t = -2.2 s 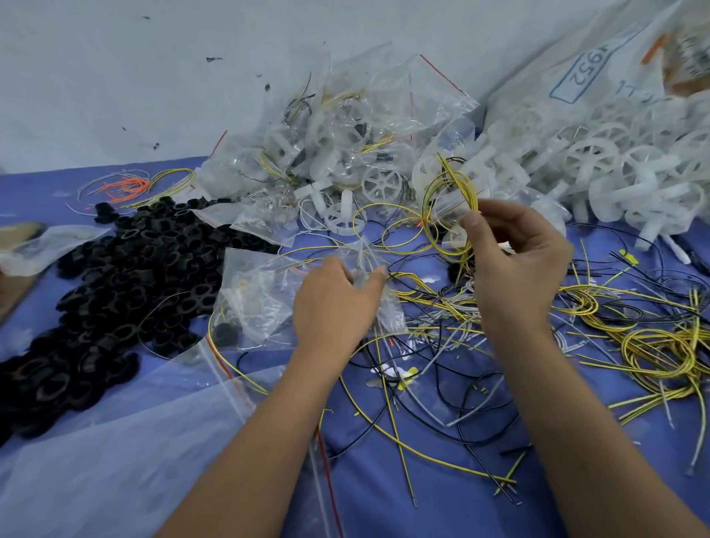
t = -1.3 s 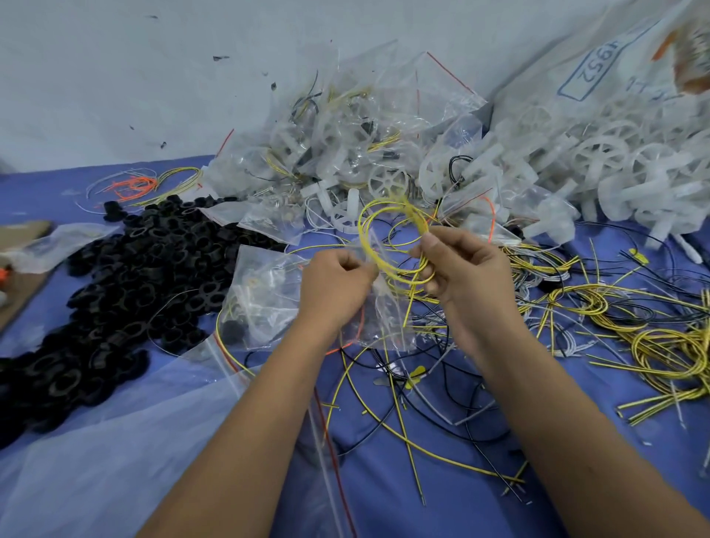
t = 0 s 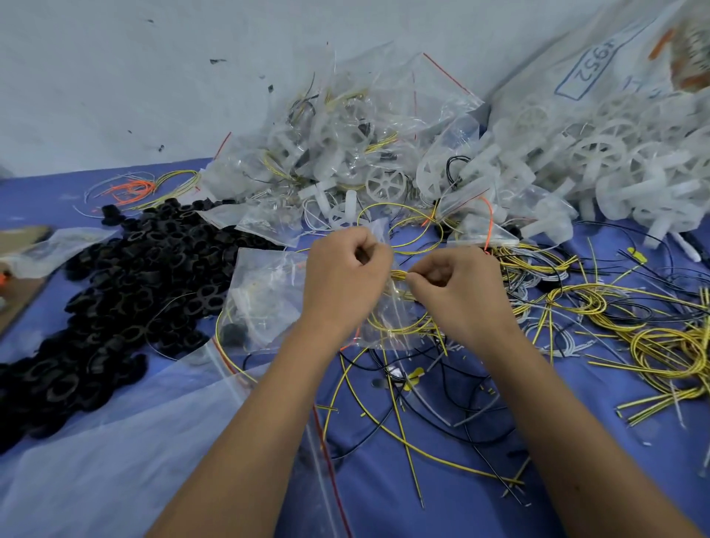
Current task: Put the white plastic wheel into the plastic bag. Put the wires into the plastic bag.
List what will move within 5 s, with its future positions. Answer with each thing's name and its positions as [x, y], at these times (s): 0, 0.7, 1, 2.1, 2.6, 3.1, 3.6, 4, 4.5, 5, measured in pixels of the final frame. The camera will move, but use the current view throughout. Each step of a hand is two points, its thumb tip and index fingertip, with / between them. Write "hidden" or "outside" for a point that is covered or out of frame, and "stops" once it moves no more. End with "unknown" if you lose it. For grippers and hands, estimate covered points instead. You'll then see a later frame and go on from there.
clear zip bag with parts: [302, 302] [302, 304] [309, 306] [336, 292] [367, 296] [351, 309] [346, 299] [327, 309] stops
yellow wire coil: [397, 305] [401, 277] [400, 319] hidden [373, 288] [337, 309] [333, 312] [318, 306] stops
white wire coil: hidden hidden hidden hidden hidden [487, 316] [487, 316] [487, 316] [472, 312] [473, 245]
left hand: [379, 250]/[373, 270] [383, 253]/[373, 262] [397, 247]/[390, 267] [444, 253]/[433, 268] [356, 226]/[355, 253] [329, 256]/[322, 275] [322, 229]/[320, 251] [433, 283]/[417, 293] [433, 294]/[424, 301] [430, 273]/[430, 263]
right hand: [412, 276]/[408, 285] [408, 268]/[396, 258] [402, 295]/[392, 298] [397, 304]/[386, 298] [394, 290]/[391, 289] [388, 313]/[373, 293] [486, 211]/[479, 241] [461, 301]/[465, 296] [470, 305]/[464, 297] [481, 221]/[475, 210]

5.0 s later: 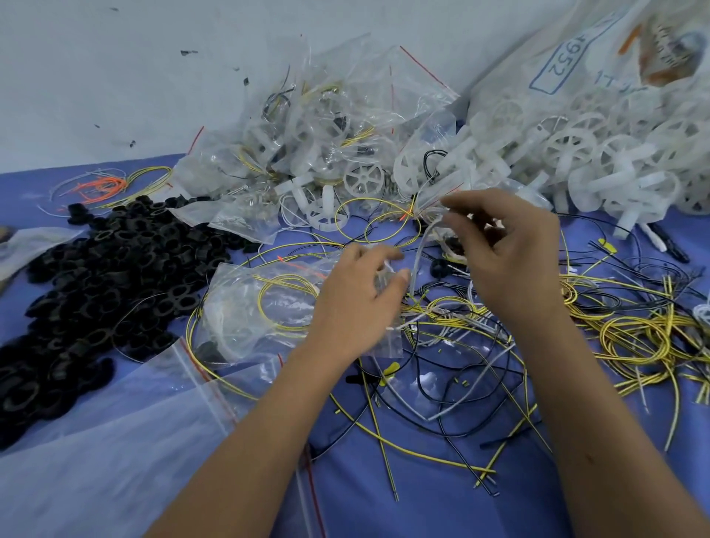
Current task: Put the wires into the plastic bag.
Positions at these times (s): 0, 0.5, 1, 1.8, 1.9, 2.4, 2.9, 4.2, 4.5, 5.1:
clear zip bag with parts: [294, 308] [294, 308] [294, 308] [294, 308] [294, 308] [299, 307] [291, 308] [308, 298] stops
yellow wire coil: [288, 303] [288, 303] [288, 303] [288, 303] [288, 303] [288, 309] [286, 308] [309, 312] hidden hidden
white wire coil: [433, 238] [430, 216] [384, 231] [383, 234] [396, 228] [437, 233] [406, 244] hidden [378, 289] hidden
left hand: [404, 267]/[405, 257] [391, 237]/[406, 249] [383, 238]/[391, 234] [367, 230]/[383, 246] [376, 230]/[396, 254] [345, 229]/[366, 271] [369, 284]/[369, 285] [384, 258]/[384, 258] [357, 272]/[358, 272] [337, 273]/[338, 271]
right hand: [452, 214]/[446, 204] [456, 210]/[443, 199] [409, 231]/[394, 221] [395, 240]/[394, 243] [406, 236]/[403, 245] [449, 228]/[446, 246] [437, 231]/[436, 238] [394, 295]/[375, 296] [447, 242]/[438, 240] [441, 288]/[419, 276]

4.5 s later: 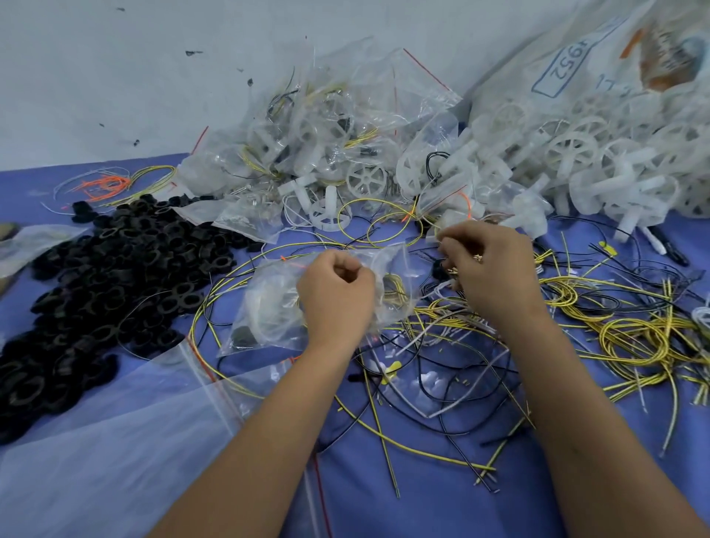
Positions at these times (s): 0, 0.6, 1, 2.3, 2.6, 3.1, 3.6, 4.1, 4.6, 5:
clear zip bag with parts: [311, 300] [312, 299] [315, 296] [311, 291] [318, 296] [316, 295] [310, 300] [314, 302] [284, 298] [284, 299]
white wire coil: [383, 288] hidden hidden hidden [318, 301] [319, 300] [310, 307] [306, 302] hidden hidden
black wire coil: hidden [423, 292] [430, 288] [416, 294] [395, 299] [356, 306] [313, 315] [310, 311] hidden hidden
white plastic wheel: [330, 211] [330, 211] [330, 211] [330, 211] [330, 211] [330, 211] [330, 211] [330, 211] [322, 208] [357, 194]
left hand: [360, 272]/[361, 271] [340, 272]/[341, 271] [337, 270]/[337, 269] [385, 254]/[384, 256] [408, 263]/[408, 264] [409, 251]/[407, 251] [412, 260]/[413, 258] [379, 273]/[381, 274] [314, 262]/[313, 263] [331, 262]/[329, 263]
right hand: [450, 243]/[440, 241] [443, 288]/[421, 276] [447, 269]/[433, 268] [403, 265]/[410, 268] [410, 273]/[408, 265] [384, 288]/[361, 292] [394, 310]/[371, 300] [425, 234]/[414, 236] [347, 214]/[324, 198] [394, 195]/[388, 186]

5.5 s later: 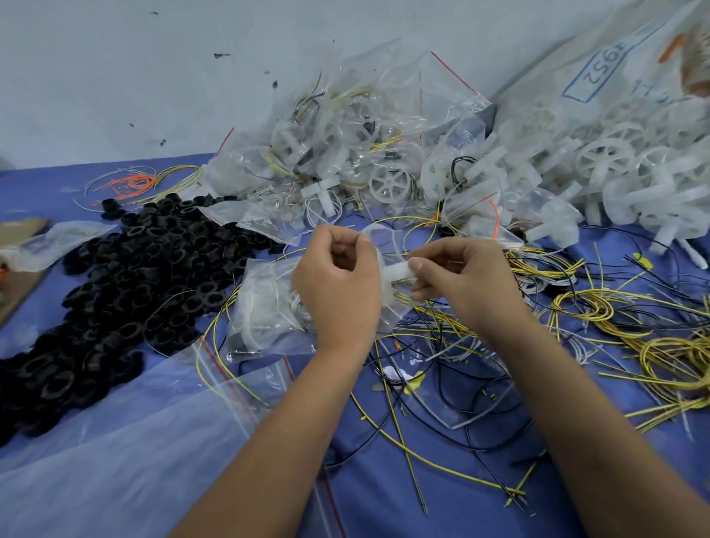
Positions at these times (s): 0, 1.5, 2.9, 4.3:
clear zip bag with parts: [313, 297] [341, 305] [342, 305] [365, 277]
white plastic wheel: [386, 273] [346, 296] [337, 299] hidden
white plastic wheel: [557, 223] [560, 210] hidden [388, 281]
left hand: [361, 237]/[360, 248] [423, 267]/[422, 277] [426, 242]/[426, 245] [370, 228]/[353, 258]
right hand: [415, 264]/[412, 264] [523, 235]/[509, 229] [424, 287]/[425, 271] [432, 249]/[423, 267]

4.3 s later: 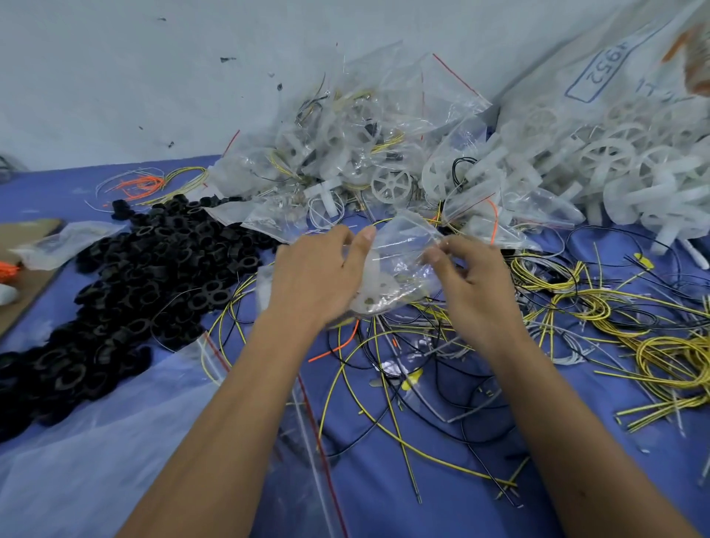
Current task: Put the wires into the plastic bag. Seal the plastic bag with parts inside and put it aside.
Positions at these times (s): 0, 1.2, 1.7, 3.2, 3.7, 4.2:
clear zip bag with parts: [364, 275] [409, 332] [418, 347] [423, 367] stops
yellow wire coil: hidden [392, 348] [411, 347] [406, 355] stops
white plastic wheel: hidden [392, 351] [399, 371] [392, 371] stops
white plastic wheel: [386, 280] [425, 278] [428, 305] [412, 307] stops
left hand: [369, 227]/[353, 257] [357, 248]/[364, 252] [372, 241]/[384, 239] [435, 250]/[424, 250] [415, 258]/[410, 259] [410, 257]/[412, 259]
right hand: [430, 248]/[421, 266] [444, 240]/[430, 252] [459, 234]/[436, 257] [428, 247]/[422, 245] [427, 245]/[422, 250] [420, 252]/[419, 258]

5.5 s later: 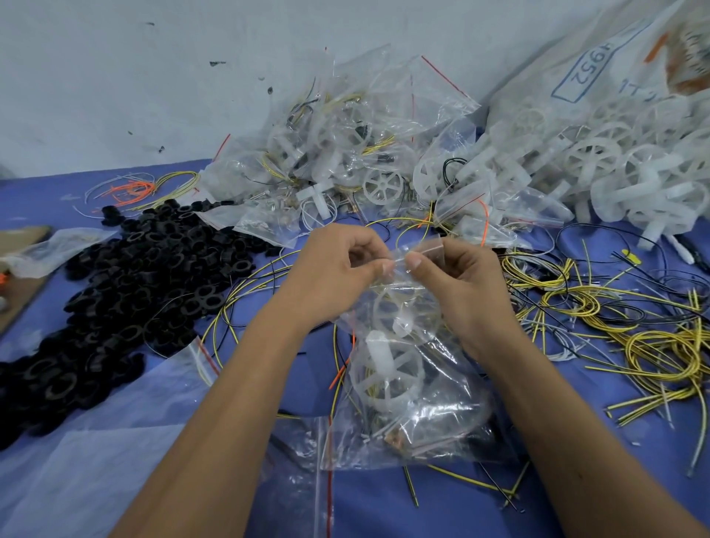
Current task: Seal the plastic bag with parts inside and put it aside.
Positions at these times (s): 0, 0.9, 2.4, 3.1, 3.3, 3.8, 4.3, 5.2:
clear zip bag with parts: [413, 361] [411, 360] [410, 355] [390, 354] [396, 281] [327, 36] [314, 102] [314, 102]
white plastic wheel: [386, 372] [387, 371] [386, 366] [361, 370] [371, 314] hidden hidden hidden
white plastic wheel: [406, 312] [408, 315] [413, 314] [394, 315] [404, 261] hidden hidden hidden
empty zip bag with red strip: [280, 483] [280, 483] [280, 483] [280, 483] [280, 483] [280, 483] [280, 483] [305, 340]
left hand: [388, 266]/[388, 268] [384, 271]/[387, 269] [347, 260]/[346, 260] [340, 234]/[344, 249] [347, 218]/[360, 265] [312, 51]/[303, 73] [323, 212]/[328, 234] [325, 254]/[318, 273]
right hand: [406, 257]/[403, 264] [399, 269]/[400, 268] [411, 260]/[414, 260] [385, 300]/[393, 302] [410, 234]/[418, 250] [380, 34]/[395, 44] [248, 396]/[301, 379] [367, 296]/[368, 310]

